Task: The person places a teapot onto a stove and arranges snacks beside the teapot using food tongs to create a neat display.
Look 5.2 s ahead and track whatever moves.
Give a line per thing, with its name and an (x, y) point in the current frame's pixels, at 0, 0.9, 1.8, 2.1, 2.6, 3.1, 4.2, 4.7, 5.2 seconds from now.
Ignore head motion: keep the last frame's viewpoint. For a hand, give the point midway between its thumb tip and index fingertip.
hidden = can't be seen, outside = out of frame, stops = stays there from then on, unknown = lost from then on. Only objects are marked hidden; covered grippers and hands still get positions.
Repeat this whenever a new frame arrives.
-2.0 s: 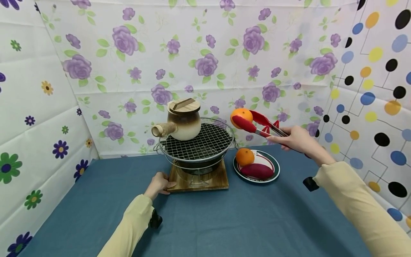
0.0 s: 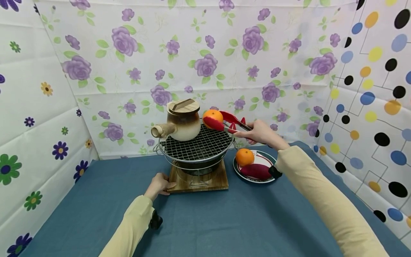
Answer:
red and steel food tongs: (235, 127) (233, 127) (235, 127) (238, 126) (247, 125) (261, 125) (282, 138) (280, 150) (275, 158)
right hand: (238, 135) (236, 136) (238, 135) (241, 134) (250, 134) (264, 135) (284, 148) (280, 157) (276, 162)

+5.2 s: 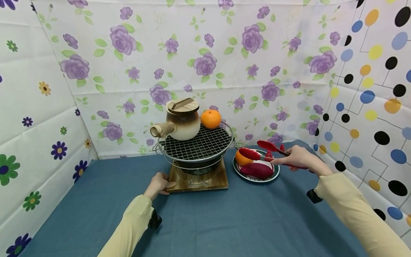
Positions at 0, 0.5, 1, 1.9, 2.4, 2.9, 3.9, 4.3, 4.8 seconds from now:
red and steel food tongs: (275, 157) (271, 159) (268, 160) (266, 160) (266, 160) (266, 159) (272, 153) (276, 152) (278, 150)
orange: (244, 157) (244, 157) (244, 157) (245, 157) (244, 157) (244, 155) (249, 145) (252, 142) (253, 139)
right hand: (276, 161) (272, 163) (270, 164) (268, 165) (265, 166) (265, 166) (271, 160) (273, 158) (275, 156)

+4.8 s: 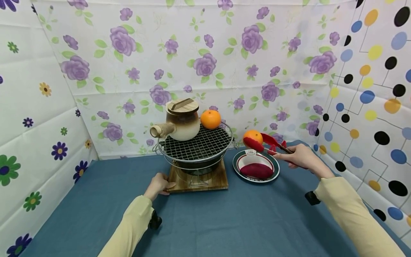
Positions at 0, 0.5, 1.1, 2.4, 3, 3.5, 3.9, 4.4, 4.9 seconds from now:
red and steel food tongs: (278, 150) (281, 147) (281, 145) (278, 136) (271, 135) (266, 134) (262, 135) (260, 136) (257, 136)
orange: (253, 139) (255, 136) (255, 133) (248, 125) (240, 122) (234, 123) (230, 124) (228, 126) (225, 127)
right hand: (275, 156) (278, 151) (279, 149) (275, 139) (269, 137) (264, 137) (262, 135) (259, 136) (257, 136)

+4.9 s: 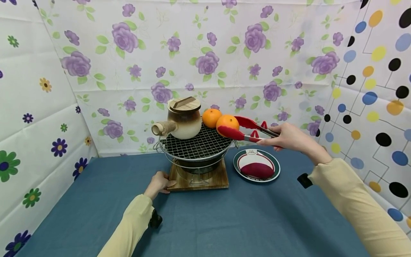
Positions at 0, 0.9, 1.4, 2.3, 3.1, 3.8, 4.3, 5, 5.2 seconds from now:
red and steel food tongs: (259, 136) (256, 136) (255, 136) (260, 133) (274, 132) (287, 135) (291, 141) (290, 156) (289, 160)
right hand: (259, 136) (255, 136) (253, 140) (259, 138) (271, 138) (284, 141) (291, 148) (289, 156) (288, 160)

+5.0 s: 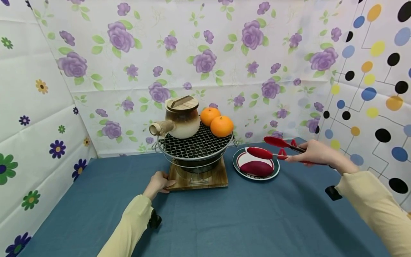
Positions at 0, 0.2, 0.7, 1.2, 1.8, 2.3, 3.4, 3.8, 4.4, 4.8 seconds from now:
red and steel food tongs: (289, 153) (288, 158) (287, 163) (287, 167) (286, 169) (287, 171) (287, 172) (288, 169) (290, 162) (292, 155)
purple sweet potato: (256, 168) (256, 168) (256, 168) (256, 168) (256, 168) (257, 168) (258, 166) (259, 162) (260, 153) (261, 144)
right hand: (288, 154) (287, 158) (285, 164) (285, 167) (285, 170) (285, 171) (285, 171) (286, 168) (288, 162) (291, 156)

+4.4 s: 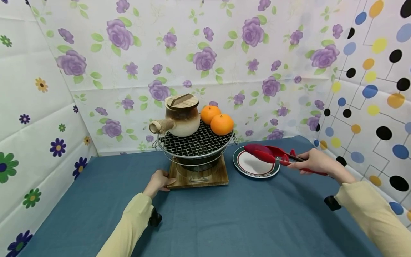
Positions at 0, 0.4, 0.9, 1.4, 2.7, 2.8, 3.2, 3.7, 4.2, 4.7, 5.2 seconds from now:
red and steel food tongs: (290, 160) (292, 153) (293, 149) (296, 145) (296, 133) (296, 132) (296, 130) (293, 128) (289, 128) (283, 129) (271, 132)
purple sweet potato: (260, 151) (261, 143) (261, 138) (262, 132) (259, 117) (259, 116) (257, 114) (252, 111) (247, 111) (239, 113) (226, 118)
right hand: (288, 160) (291, 154) (292, 151) (294, 145) (295, 134) (296, 132) (295, 130) (292, 127) (287, 127) (280, 128) (268, 132)

